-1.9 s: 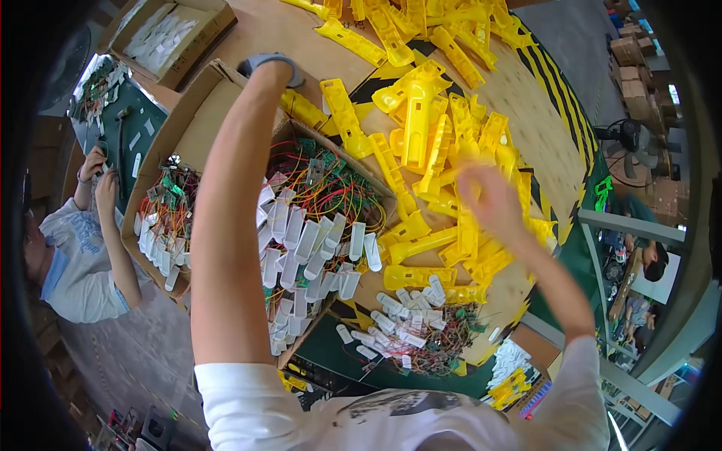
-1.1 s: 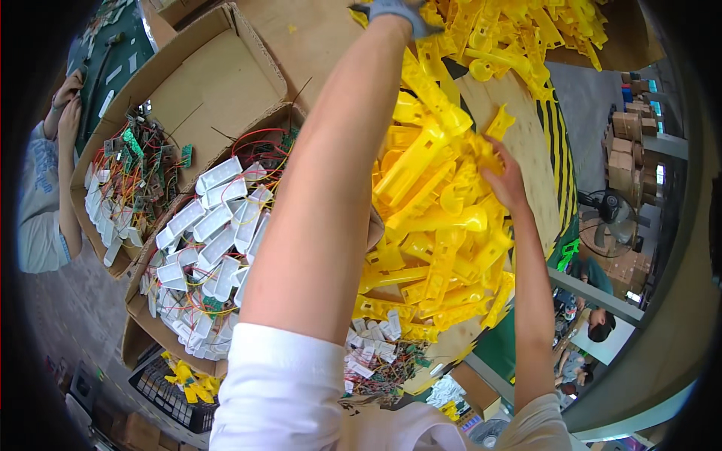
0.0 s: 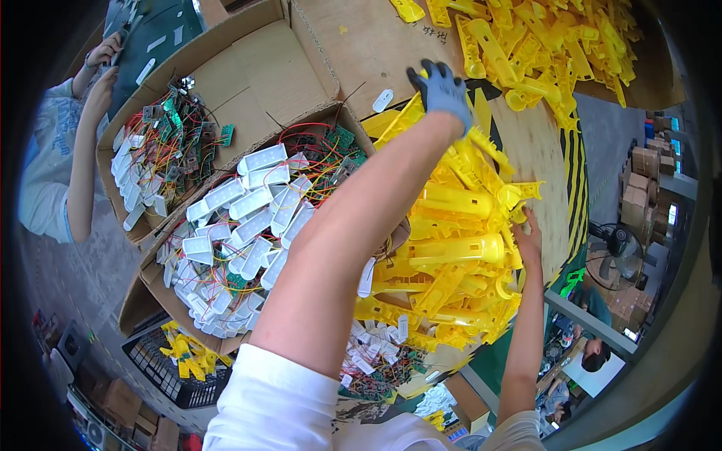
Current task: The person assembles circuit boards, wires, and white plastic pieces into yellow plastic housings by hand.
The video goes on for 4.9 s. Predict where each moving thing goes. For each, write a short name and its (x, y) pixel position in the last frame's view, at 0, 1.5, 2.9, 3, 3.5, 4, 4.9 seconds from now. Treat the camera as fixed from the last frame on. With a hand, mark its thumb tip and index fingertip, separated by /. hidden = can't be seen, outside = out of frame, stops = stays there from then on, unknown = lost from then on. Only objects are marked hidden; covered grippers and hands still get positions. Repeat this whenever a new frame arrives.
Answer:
heap of yellow plastic housings: (451, 237) (462, 275) (460, 312) stops
yellow plastic housing: hidden hidden hidden hidden (463, 317) (379, 416) (395, 416)
green circuit board with wires: hidden hidden hidden hidden hidden (407, 353) outside
left hand: (466, 112)/(459, 80) (467, 329)/(466, 314) (433, 366)/(447, 361) (432, 352)/(443, 346) (456, 319)/(488, 313) (381, 421)/(383, 407) (397, 428)/(411, 408)
right hand: (511, 222)/(524, 205) (489, 350)/(496, 332) (386, 416)/(392, 414) (377, 412)/(383, 411) (397, 392)/(406, 387) (392, 358)/(405, 352) outside

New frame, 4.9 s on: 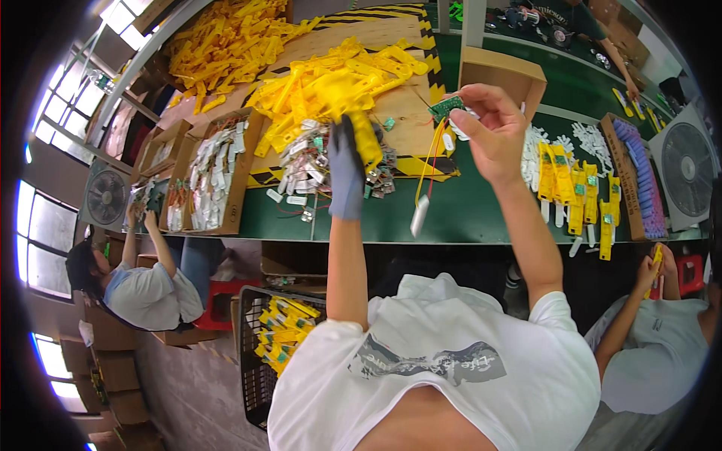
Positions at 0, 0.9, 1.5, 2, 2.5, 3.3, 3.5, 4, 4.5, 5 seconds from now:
yellow plastic housing: (363, 135) (429, 199) (425, 199) (424, 196) (422, 185) (418, 189) (422, 186) (429, 194) stops
green circuit board with wires: (446, 108) (444, 199) (433, 236) (441, 236) (444, 197) (443, 187) (444, 184) (431, 182) stops
left hand: (350, 125)/(349, 113) (419, 189)/(425, 181) (413, 197)/(419, 189) (413, 191)/(420, 184) (434, 196)/(424, 181) (436, 197)/(422, 183) (425, 183)/(423, 175) (417, 178)/(430, 179) (423, 182)/(432, 179) (422, 179)/(425, 175)
right hand: (450, 118)/(456, 91) (455, 204)/(453, 196) (458, 223)/(461, 217) (438, 245)/(438, 230) (440, 188)/(439, 189) (451, 190)/(449, 186) (454, 189)/(453, 184) (440, 183)/(438, 179) (440, 181)/(440, 176) (435, 181)/(436, 184)

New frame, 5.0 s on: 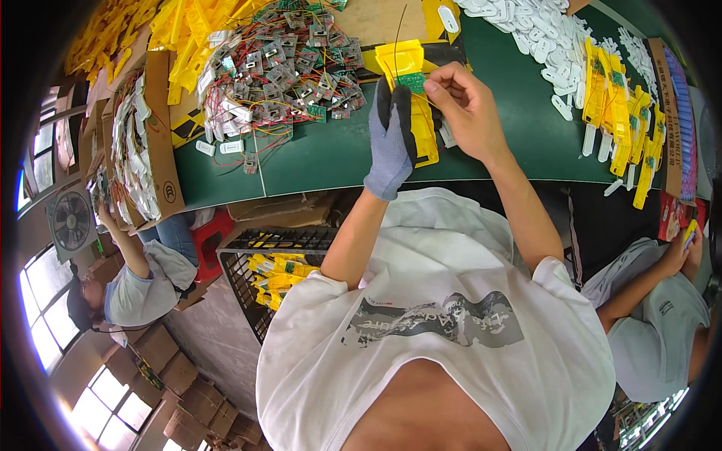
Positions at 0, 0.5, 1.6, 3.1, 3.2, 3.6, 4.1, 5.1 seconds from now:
yellow plastic housing: (413, 105) (414, 110) (416, 108) (421, 116) (422, 116) (423, 111) (400, 120) (277, 257)
green circuit board with wires: (412, 83) (408, 86) (409, 89) (414, 94) (414, 93) (416, 96) (399, 107) (257, 257)
flat white plastic piece: (448, 19) (448, 19) (448, 19) (447, 109) (448, 107) (448, 92) (416, 103) hidden
left hand: (404, 86)/(408, 75) (400, 90)/(383, 64) (408, 88)/(404, 78) (413, 96)/(409, 82) (413, 97)/(409, 83) (409, 100)/(402, 83) (397, 109)/(379, 90) (274, 257)/(256, 245)
right hand: (426, 86)/(428, 89) (425, 87)/(435, 96) (451, 165)/(452, 145) (444, 114)/(441, 112) (444, 113)/(442, 111) (438, 113)/(440, 96) (415, 122)/(408, 90) (479, 99)/(482, 77)

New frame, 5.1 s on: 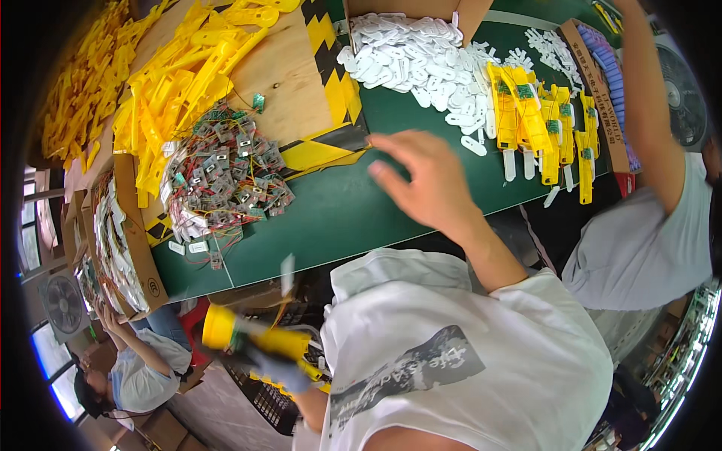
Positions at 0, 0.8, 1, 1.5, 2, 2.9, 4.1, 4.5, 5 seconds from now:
yellow plastic housing: hidden hidden hidden (188, 85) (182, 113) (230, 249) (361, 189) (366, 188) (373, 185)
green circuit board with wires: hidden hidden hidden hidden hidden (298, 65) (362, 170) (369, 168) (372, 168)
left hand: (252, 337)/(236, 327) (172, 201)/(161, 187) (199, 108)/(192, 91) (193, 100)/(180, 92) (181, 110)/(173, 99) (236, 233)/(215, 219) (337, 167)/(351, 155) (338, 171)/(355, 150) (357, 180)/(358, 166)
right hand: (386, 171)/(386, 148) outside outside outside (312, 288)/(308, 274) (310, 71)/(295, 63) (377, 170)/(369, 156) (381, 168)/(375, 152) (380, 172)/(380, 153)

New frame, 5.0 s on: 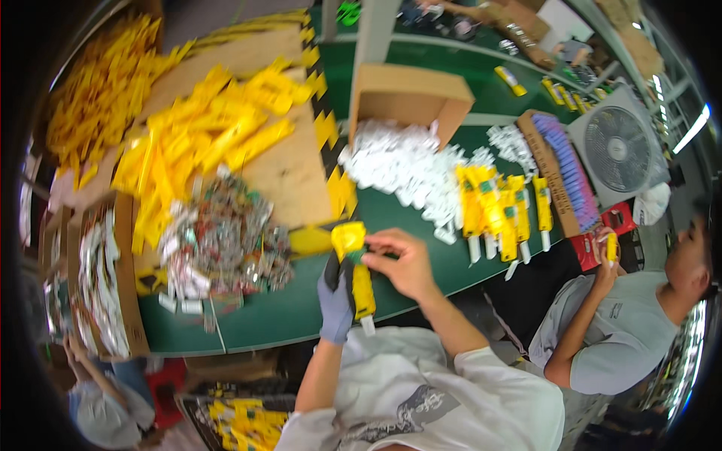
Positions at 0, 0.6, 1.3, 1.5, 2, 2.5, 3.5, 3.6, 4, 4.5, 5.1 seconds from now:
yellow plastic housing: (357, 271) (351, 267) (353, 275) (354, 277) (353, 282) (351, 277) (358, 274) (358, 275) (356, 275) (353, 276) (251, 437)
green circuit board with wires: (357, 256) (346, 251) (348, 260) (348, 265) (347, 268) (344, 265) (357, 260) (356, 260) (354, 259) (352, 262) hidden
flat white plastic piece: hidden hidden hidden (445, 232) (385, 253) (378, 257) (366, 257) (366, 257) (363, 255) (358, 261) hidden
left hand: (344, 266)/(343, 254) (337, 261)/(328, 245) (346, 262)/(342, 247) (351, 264)/(349, 255) (349, 274)/(345, 259) (347, 270)/(342, 256) (356, 270)/(349, 254) (357, 269)/(349, 253) (353, 269)/(349, 255) (353, 270)/(349, 257) (258, 443)/(235, 448)
right hand: (364, 259)/(364, 244) (359, 253)/(362, 256) (401, 236)/(405, 235) (447, 237)/(454, 231) (390, 261)/(385, 247) (364, 268)/(370, 256) (366, 272)/(359, 247) (368, 273)/(361, 248) (366, 268)/(359, 249) (364, 273)/(356, 254) (393, 225)/(387, 215)

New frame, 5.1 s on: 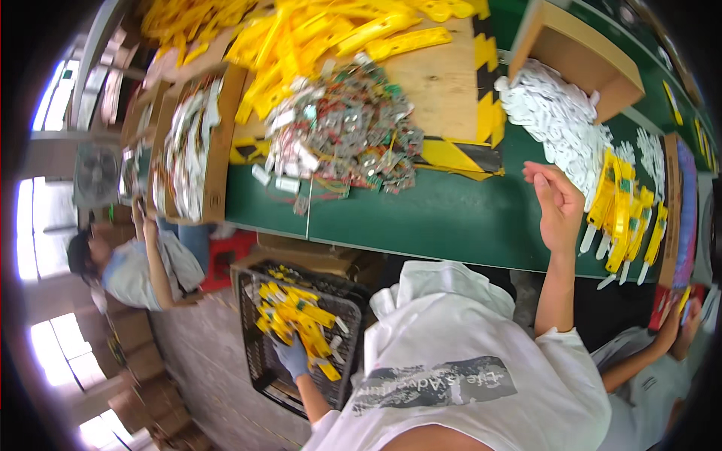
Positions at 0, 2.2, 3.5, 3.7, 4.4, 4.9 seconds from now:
yellow plastic housing: hidden (351, 124) (391, 256) (367, 256) (470, 189) (443, 189)
green circuit board with wires: hidden hidden (460, 133) (537, 153) (508, 221) (481, 209)
left hand: (293, 332)/(268, 330) (353, 138)/(339, 109) (400, 289)/(411, 261) (394, 284)/(390, 250) (474, 220)/(479, 176) (473, 218)/(454, 191)

